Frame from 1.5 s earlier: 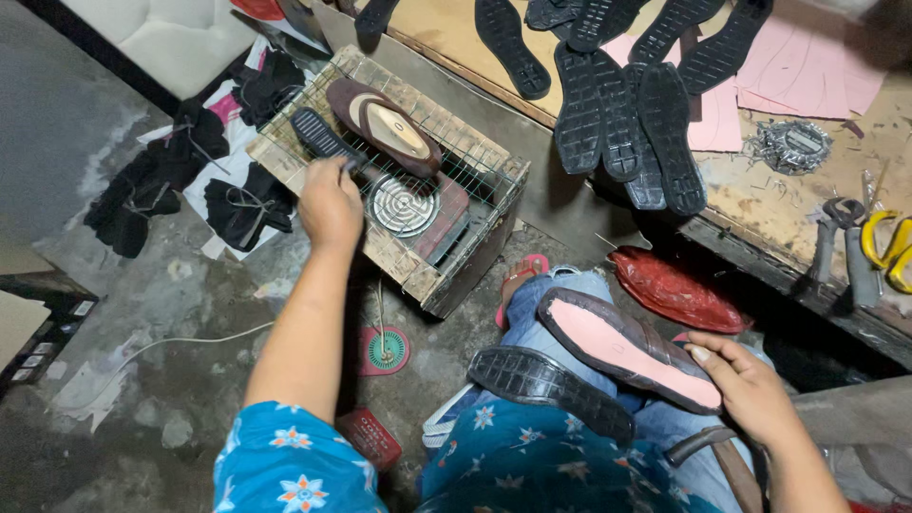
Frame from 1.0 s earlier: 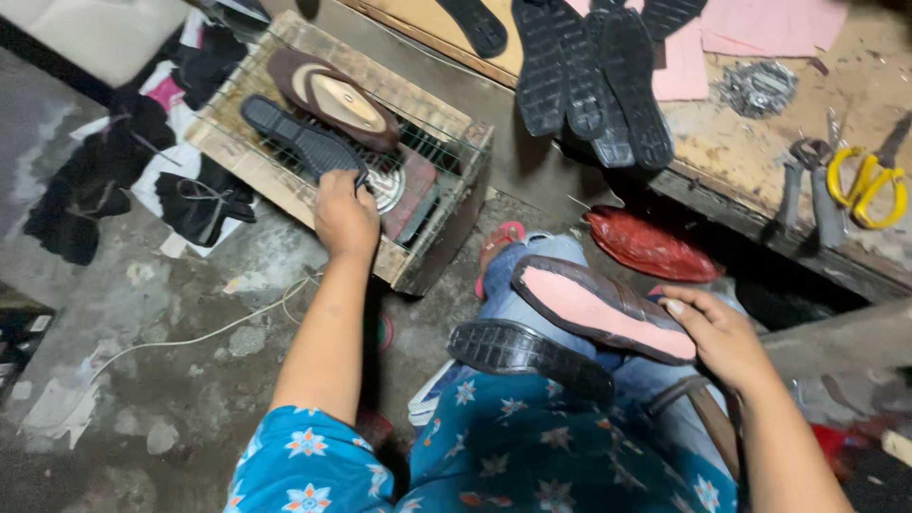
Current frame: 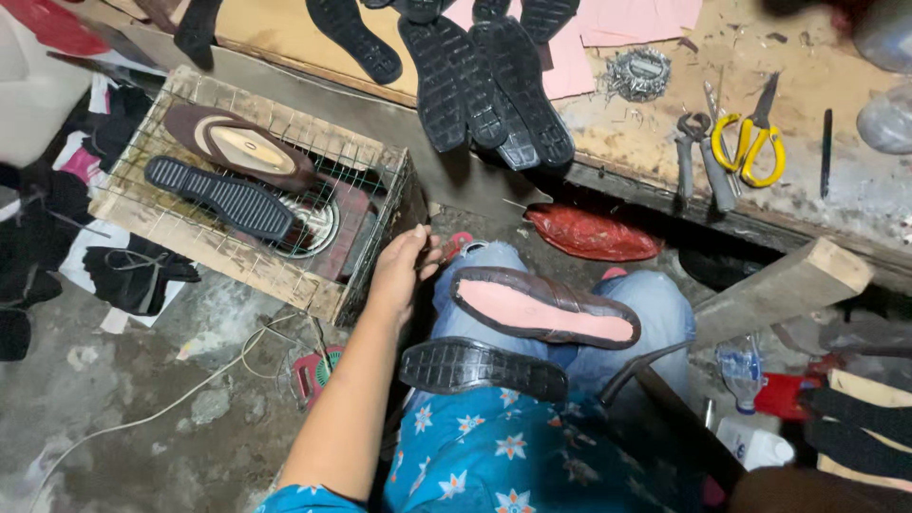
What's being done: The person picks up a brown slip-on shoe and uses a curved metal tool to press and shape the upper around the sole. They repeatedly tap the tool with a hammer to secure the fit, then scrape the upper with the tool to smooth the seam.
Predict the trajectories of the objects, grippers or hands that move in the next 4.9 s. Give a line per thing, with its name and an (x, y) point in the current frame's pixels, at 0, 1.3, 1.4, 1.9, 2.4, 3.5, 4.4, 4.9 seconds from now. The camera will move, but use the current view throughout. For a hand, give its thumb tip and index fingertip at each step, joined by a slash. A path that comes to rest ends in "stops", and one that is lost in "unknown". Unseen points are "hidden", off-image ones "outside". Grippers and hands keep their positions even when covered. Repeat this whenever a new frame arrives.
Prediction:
brown slip-on shoe: (546, 308) (445, 252) (449, 254) (449, 251) (437, 249) (440, 241) (433, 239) (435, 254)
black rubber sole: (483, 369) (567, 293) (565, 284) (520, 286) (488, 290) (481, 281) (468, 257) (437, 223)
left hand: (418, 227)/(433, 227) (437, 227)/(421, 194) (444, 229)/(427, 184) (439, 239)/(450, 187) (467, 269)/(447, 199) (472, 250)/(455, 198) (431, 208)/(422, 176) (377, 167)/(383, 168)
right hand: outside (581, 327)/(541, 303) (584, 285)/(533, 289) (546, 306)/(523, 273) (513, 290)/(501, 264) (508, 281)/(496, 258) (493, 323)/(497, 237) (494, 294)/(506, 215)

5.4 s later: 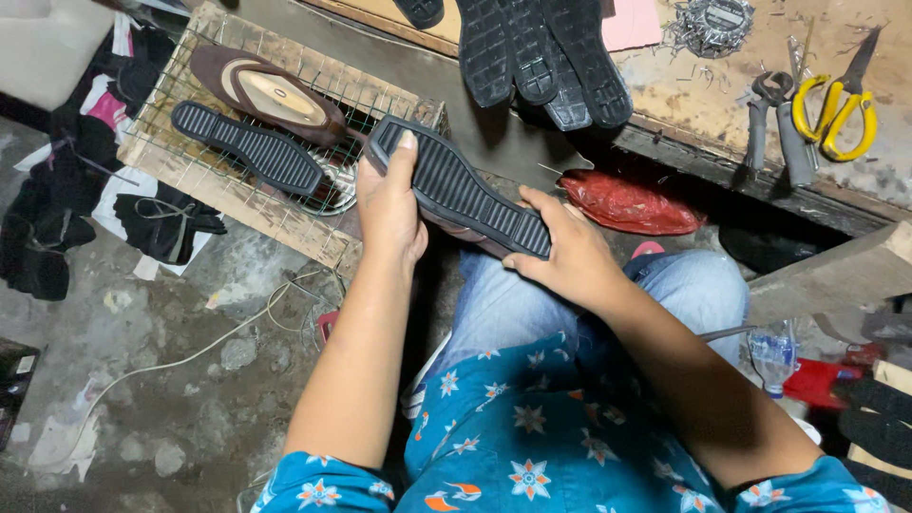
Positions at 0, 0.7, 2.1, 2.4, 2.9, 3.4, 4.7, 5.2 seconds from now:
brown slip-on shoe: (456, 217) (452, 232) (488, 273) (482, 290) (494, 300) (495, 306) (497, 253) (541, 270)
black rubber sole: (459, 190) (448, 220) (505, 303) (504, 309) (518, 336) (513, 346) (529, 297) (557, 292)
left hand: (408, 140)/(405, 130) (425, 209)/(398, 186) (502, 320)/(474, 288) (471, 225)/(478, 206) (523, 198)/(538, 220) (518, 239)/(529, 243) (506, 289)/(489, 225) (527, 307)/(515, 258)
right hand: (509, 265)/(527, 188) (513, 291)/(533, 210) (558, 256)/(569, 194) (552, 255)/(552, 204) (548, 317)/(543, 280) (539, 329)/(564, 266) (527, 296)/(558, 245) (542, 302)/(545, 260)

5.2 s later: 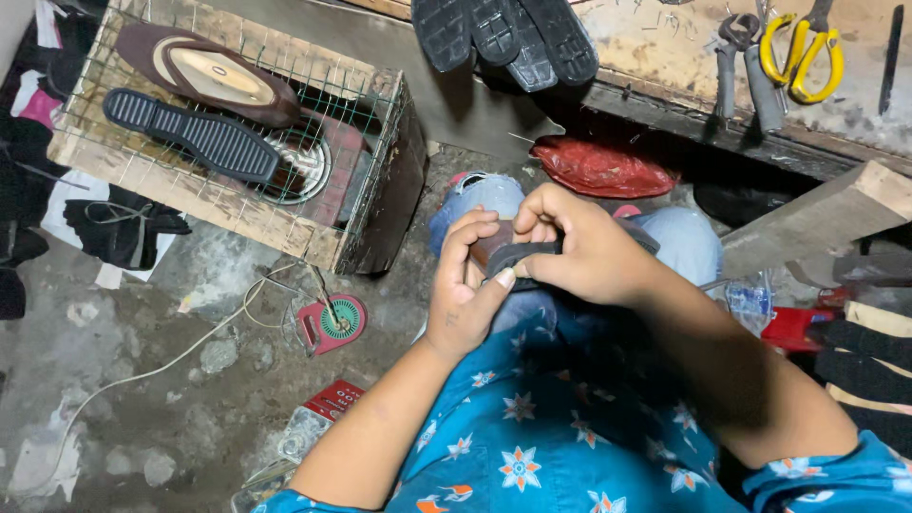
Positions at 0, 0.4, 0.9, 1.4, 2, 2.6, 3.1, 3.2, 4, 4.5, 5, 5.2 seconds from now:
brown slip-on shoe: (520, 239) (524, 244) (562, 241) (558, 241) (560, 239) (561, 236) (553, 240) (554, 242) (561, 231) (569, 228) (561, 239) (558, 238)
black rubber sole: (539, 261) (541, 263) (561, 265) (558, 266) (559, 263) (560, 262) (557, 265) (557, 266) (560, 258) (564, 252) (559, 265) (557, 267)
left hand: (510, 279)/(493, 229) (509, 281)/(494, 236) (502, 276)/(492, 246) (485, 275)/(491, 232) (485, 270)/(495, 230) (485, 273)/(496, 236) (514, 277)/(497, 234) (515, 276)/(497, 233) (510, 253)/(495, 225) (504, 243)/(492, 217) (503, 269)/(500, 236) (507, 270)/(525, 231)
right hand: (524, 272)/(524, 229) (521, 272)/(531, 241) (529, 270)/(523, 213) (571, 268)/(600, 253) (560, 267)/(578, 242) (563, 254)/(592, 205) (555, 270)/(556, 236) (541, 280)/(547, 241) (601, 241)/(620, 245) (553, 295)/(612, 248) (607, 273)/(623, 234) (589, 274)/(604, 239)

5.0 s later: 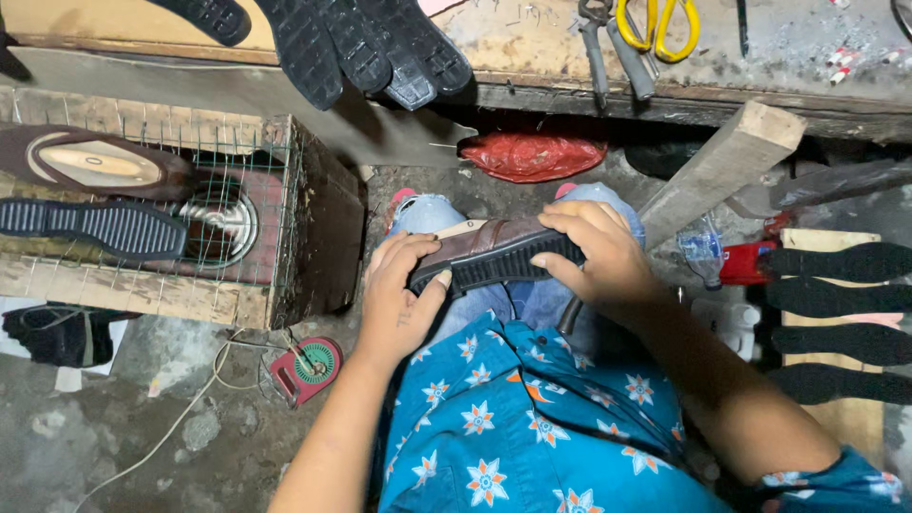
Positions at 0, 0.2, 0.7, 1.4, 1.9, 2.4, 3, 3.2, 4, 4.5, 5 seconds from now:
brown slip-on shoe: (492, 238) (490, 237) (502, 234) (506, 237) (508, 243) (515, 242) (512, 248) (514, 246) (507, 251) (484, 254) (486, 246)
black rubber sole: (496, 264) (496, 265) (512, 261) (519, 264) (516, 267) (526, 269) (525, 269) (527, 268) (527, 271) (490, 275) (492, 268)
left hand: (445, 280)/(434, 249) (448, 281)/(456, 239) (504, 260)/(487, 215) (502, 263)/(491, 230) (513, 287)/(505, 228) (525, 279)/(516, 235) (528, 281)/(513, 232) (528, 280)/(514, 230) (531, 276)/(514, 233) (481, 288)/(457, 240) (477, 284)/(462, 235)
right hand: (543, 260)/(546, 219) (529, 264)/(533, 227) (530, 256)/(536, 241) (543, 265)/(549, 237) (533, 265)/(554, 233) (558, 269)/(564, 249) (572, 278)/(584, 242) (573, 275)/(585, 253) (557, 273)/(553, 238) (506, 287)/(505, 233) (503, 283)/(502, 225)

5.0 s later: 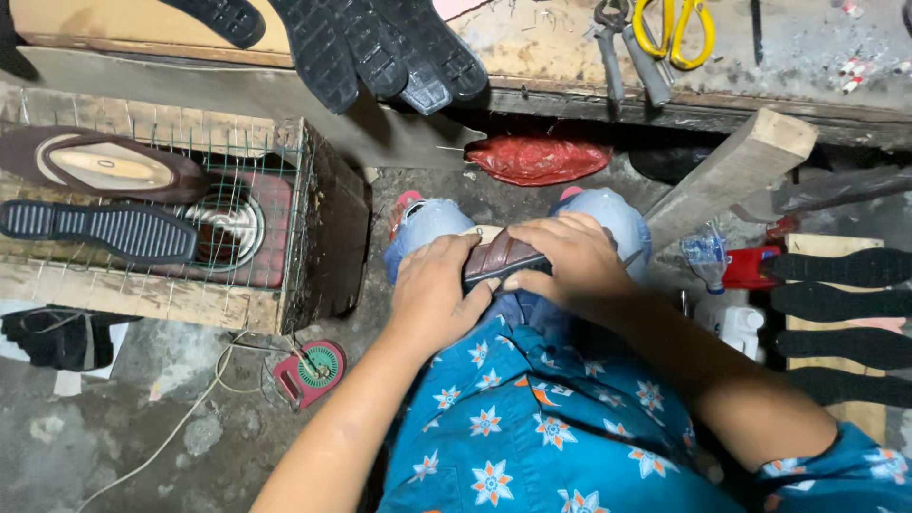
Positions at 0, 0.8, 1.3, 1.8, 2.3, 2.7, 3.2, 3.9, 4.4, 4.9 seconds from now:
black rubber sole: (503, 272) (481, 270) (500, 280) (507, 285) (504, 281) (505, 293) (506, 280) stops
left hand: (488, 289)/(473, 239) (387, 250)/(383, 229) (497, 291)/(493, 260) (508, 285)/(496, 272) (500, 302)/(494, 268) (495, 303)/(493, 283) (501, 291)/(499, 274) (506, 283)/(498, 265) (516, 290)/(513, 249) (524, 280)/(509, 260)
right hand: (514, 288)/(513, 230) (564, 296)/(539, 231) (533, 287)/(534, 258) (527, 282)/(534, 265) (526, 299)/(522, 264) (525, 313)/(525, 285) (526, 289)/(525, 278) (533, 293)/(539, 251) (540, 291)/(549, 267) (548, 295)/(561, 262)

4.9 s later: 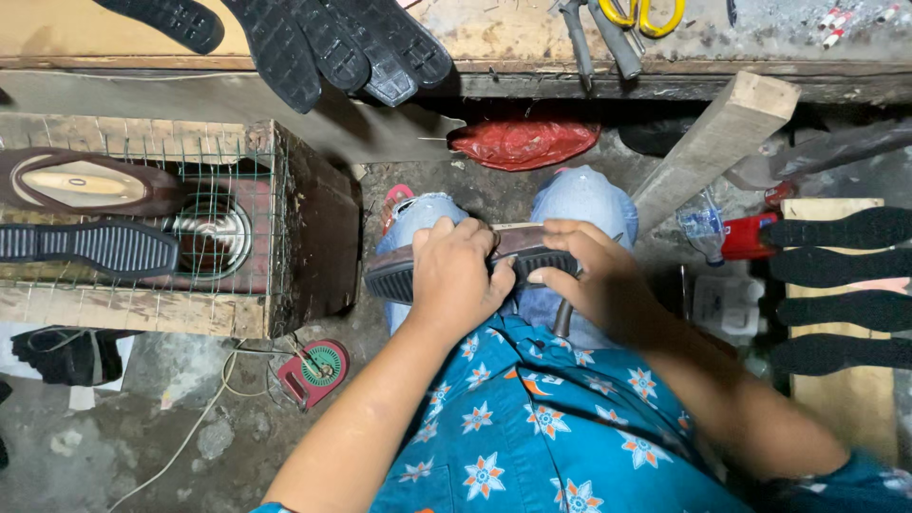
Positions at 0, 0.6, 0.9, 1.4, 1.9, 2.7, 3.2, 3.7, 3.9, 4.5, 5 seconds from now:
brown slip-on shoe: (499, 241) (498, 241) (503, 247) (475, 241) (463, 248) (471, 249) (454, 249) (472, 247) (467, 243) (492, 223) (506, 202)
black rubber sole: (496, 269) (491, 269) (495, 278) (477, 270) (466, 282) (473, 269) (464, 282) (476, 276) (472, 272) (521, 239) (533, 223)
left hand: (510, 266)/(494, 248) (506, 265)/(489, 251) (510, 274)/(493, 259) (450, 286)/(441, 240) (457, 272)/(436, 261) (460, 279)/(438, 254) (431, 280)/(416, 273) (432, 268)/(396, 239) (428, 283)/(411, 243) (525, 255)/(499, 176) (540, 233)/(520, 160)
right hand: (536, 279)/(546, 245) (536, 270)/(548, 239) (531, 281)/(534, 237) (522, 281)/(515, 244) (477, 277)/(485, 261) (473, 286)/(467, 248) (460, 282)/(459, 261) (463, 267)/(477, 234) (468, 263)/(480, 223) (518, 252)/(501, 199) (538, 214)/(538, 199)

